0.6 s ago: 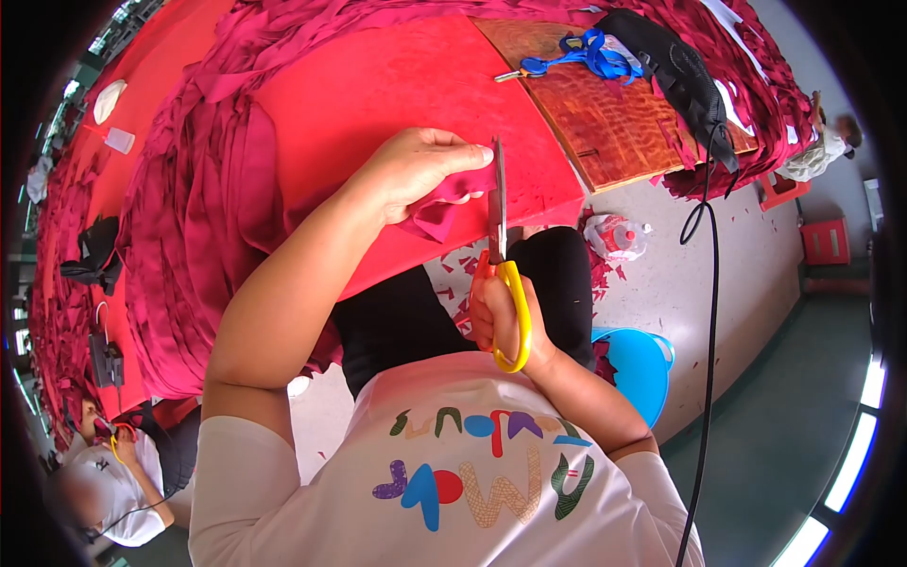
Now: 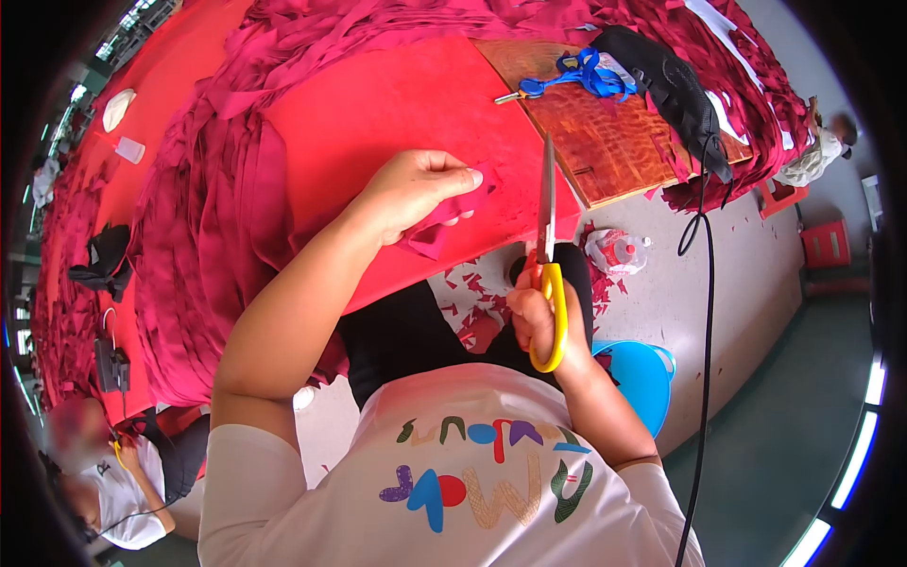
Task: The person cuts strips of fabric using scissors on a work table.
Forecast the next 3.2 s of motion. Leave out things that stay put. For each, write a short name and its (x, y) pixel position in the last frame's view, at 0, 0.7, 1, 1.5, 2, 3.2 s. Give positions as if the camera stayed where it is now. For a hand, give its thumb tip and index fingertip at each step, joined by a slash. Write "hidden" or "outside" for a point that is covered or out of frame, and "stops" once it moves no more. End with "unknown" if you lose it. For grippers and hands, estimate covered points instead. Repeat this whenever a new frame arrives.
yellow-handled scissors: (547, 257) (499, 251) (524, 243) (560, 229) (522, 245) (508, 274)
crimson fabric strip: (442, 217) (309, 368) hidden hidden hidden hidden
crimson fabric strip: hidden hidden hidden (330, 18) (331, 166) (442, 207)
left hand: (477, 181)/(475, 184) (299, 381)/(292, 360) (336, 30)/(331, 21) outside/(337, 4) (352, 212)/(319, 162) (478, 178)/(483, 183)
right hand: (513, 291)/(520, 295) (503, 270)/(538, 257) (510, 269)/(536, 262) (541, 255)/(559, 256) (501, 280)/(524, 277) (489, 323)/(478, 303)

